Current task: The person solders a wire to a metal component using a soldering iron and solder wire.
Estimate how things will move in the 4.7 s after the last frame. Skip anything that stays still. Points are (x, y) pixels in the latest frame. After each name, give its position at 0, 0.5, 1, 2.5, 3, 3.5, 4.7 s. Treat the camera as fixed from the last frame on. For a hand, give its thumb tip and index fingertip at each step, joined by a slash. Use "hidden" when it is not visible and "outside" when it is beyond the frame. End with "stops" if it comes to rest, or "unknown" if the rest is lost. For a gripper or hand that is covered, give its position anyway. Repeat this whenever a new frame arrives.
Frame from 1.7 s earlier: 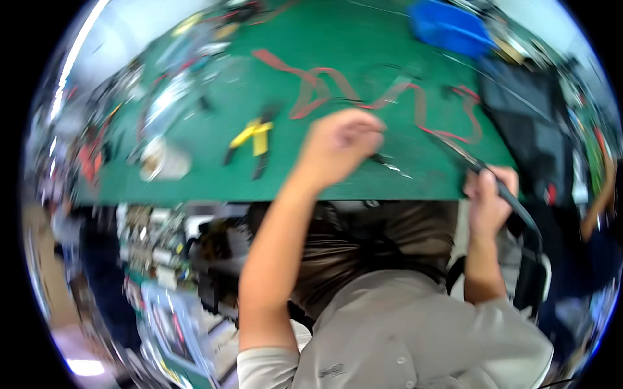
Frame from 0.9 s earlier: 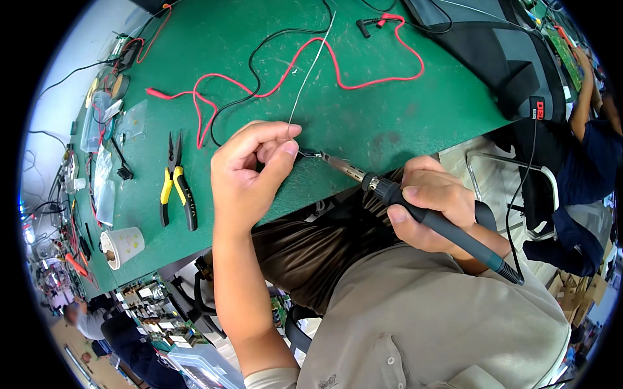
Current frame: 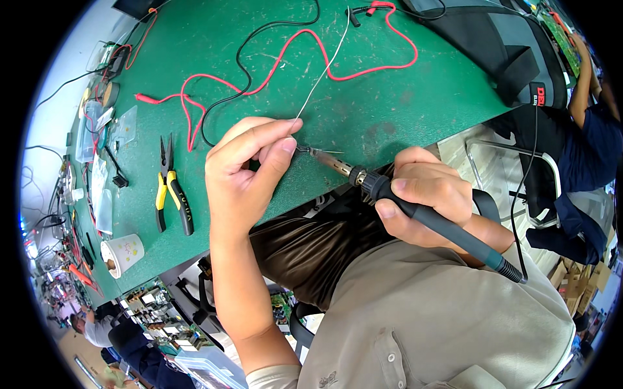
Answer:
silver solder wire: (318, 81) (323, 82) (326, 83) (308, 79) (311, 79) (311, 81) (274, 77)
left hand: (289, 144)/(291, 124) (289, 144)/(293, 127) (295, 145)/(299, 125) (289, 146)/(292, 129) (292, 145)/(293, 129) (290, 146)/(294, 131) (279, 135)/(280, 122)

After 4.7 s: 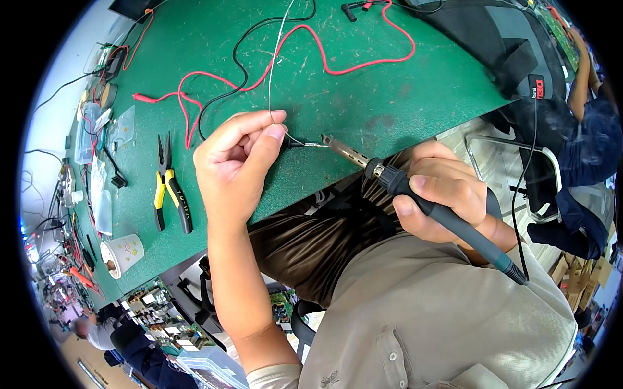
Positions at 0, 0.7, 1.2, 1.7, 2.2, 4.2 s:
soldering iron with dark grey handle: (415, 194) (409, 197) (403, 196) (403, 198) (415, 198) (436, 163)
silver solder wire: (271, 73) (289, 68) (294, 73) (295, 74) (285, 75) (283, 70)
left hand: (276, 130)/(277, 117) (285, 140)/(285, 127) stops
right hand: (394, 199)/(417, 183) (390, 203)/(412, 188) (382, 203)/(404, 188) (382, 204)/(402, 189) (394, 204)/(418, 189) (418, 170)/(440, 154)

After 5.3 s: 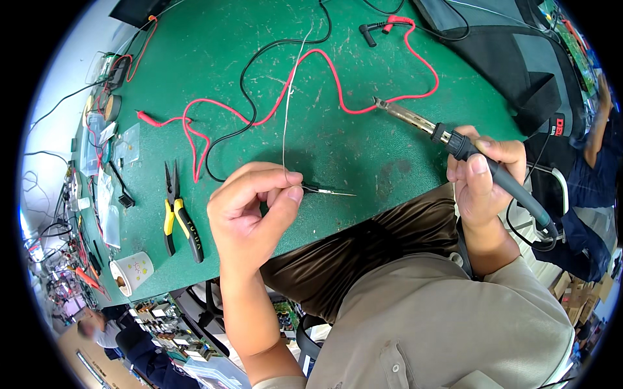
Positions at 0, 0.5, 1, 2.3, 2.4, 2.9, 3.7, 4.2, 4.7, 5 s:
soldering iron with dark grey handle: (473, 157) (473, 158) (473, 158) (471, 156) (471, 155) (471, 154) (485, 139) (457, 201) (433, 213) (424, 219)
silver solder wire: (287, 112) (282, 103) (272, 91) (279, 94) (282, 92) (294, 81) (302, 79) (307, 79) (316, 87) (315, 90)
black test probe with metal tip and lead: (307, 189) (304, 182) (302, 174) (304, 174) (305, 171) (311, 163) (320, 164) (314, 163) stops
left hand: (294, 193)/(292, 180) (290, 177)/(289, 165) (286, 164)/(286, 151) (289, 170)/(288, 159) (291, 166)/(291, 155) (302, 151)/(301, 139) (310, 143)/(308, 133) (301, 151)/(301, 141) (301, 156)/(302, 145) (301, 156)/(302, 146)
right hand: (472, 161)/(484, 146) (472, 160)/(484, 145) (473, 160)/(481, 145) (467, 155)/(481, 148) (467, 155)/(481, 149) (471, 155)/(480, 145) (486, 137)/(486, 132) (444, 205)/(464, 192) (414, 216)/(437, 203) (405, 220)/(429, 208)

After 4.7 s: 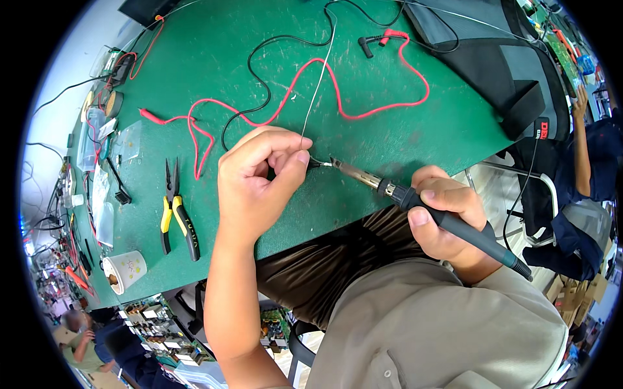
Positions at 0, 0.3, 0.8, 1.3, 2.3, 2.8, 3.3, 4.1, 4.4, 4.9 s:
soldering iron with dark grey handle: (424, 208) (417, 214) (413, 214) (408, 219) (408, 222) (408, 222) (404, 221) (436, 210) (437, 202) (423, 206)
silver solder wire: (316, 92) (316, 95) (318, 96) (314, 92) (310, 92) (308, 92) (307, 92) (306, 93) (309, 90) (304, 93)
right hand: (407, 211)/(428, 199) (398, 216)/(420, 204) (396, 216)/(417, 206) (391, 220)/(411, 211) (391, 225)/(413, 213) (389, 225)/(409, 213) (384, 225)/(405, 213) (420, 215)/(445, 200) (421, 210)/(445, 195) (410, 211)/(431, 198)

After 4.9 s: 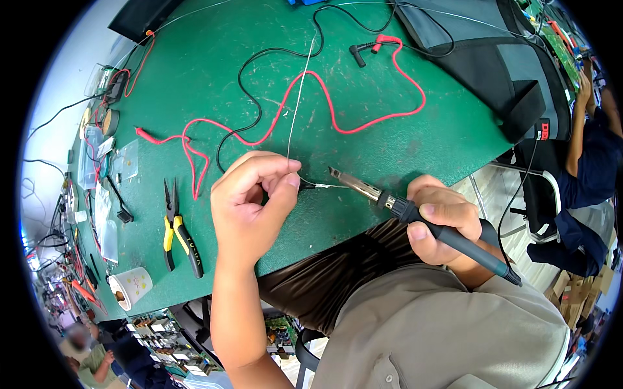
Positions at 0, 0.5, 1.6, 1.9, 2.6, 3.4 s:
soldering iron with dark grey handle: (422, 221) (412, 237) (455, 186) (458, 170) stops
silver solder wire: (296, 109) (298, 107) (297, 105) (294, 112) (289, 117) (282, 124)
black test probe with metal tip and lead: (304, 185) (305, 183) (305, 182) (305, 188) (303, 193) (300, 200)
right hand: (408, 226)/(429, 213) (396, 243)/(417, 231) (443, 193)/(465, 179) (455, 173)/(469, 162) (452, 171)/(469, 163) (449, 176)/(468, 164)

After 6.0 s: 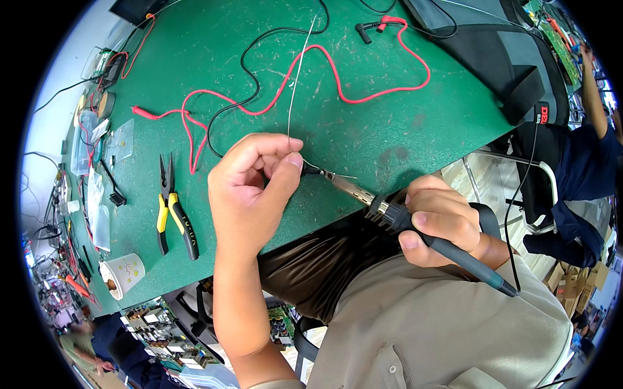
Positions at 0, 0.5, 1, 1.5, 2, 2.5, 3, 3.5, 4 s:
soldering iron with dark grey handle: (414, 228) (463, 163) (438, 185) (428, 197) (430, 200) (461, 145) (458, 151) stops
silver solder wire: (293, 92) (298, 87) (290, 72) (292, 68) (292, 69) (283, 78) (278, 92) (274, 100) (277, 81)
black test probe with metal tip and lead: (307, 169) (309, 166) (309, 155) (309, 151) (310, 151) (307, 161) (304, 175) (303, 179) (306, 166)
left hand: (291, 159)/(293, 146) (296, 155)/(298, 142) (297, 136)/(297, 122) (296, 135)/(297, 121) (297, 134)/(297, 120) (292, 147)/(293, 133) (287, 167)/(287, 153) (283, 175)/(283, 162) (289, 159)/(288, 145)
right hand: (397, 234)/(418, 219) (461, 168)/(476, 154) (428, 190)/(444, 175) (414, 202)/(433, 188) (417, 210)/(438, 191) (462, 149)/(471, 138) (453, 153)/(468, 141) (453, 156)/(467, 142) (460, 161)/(473, 145)

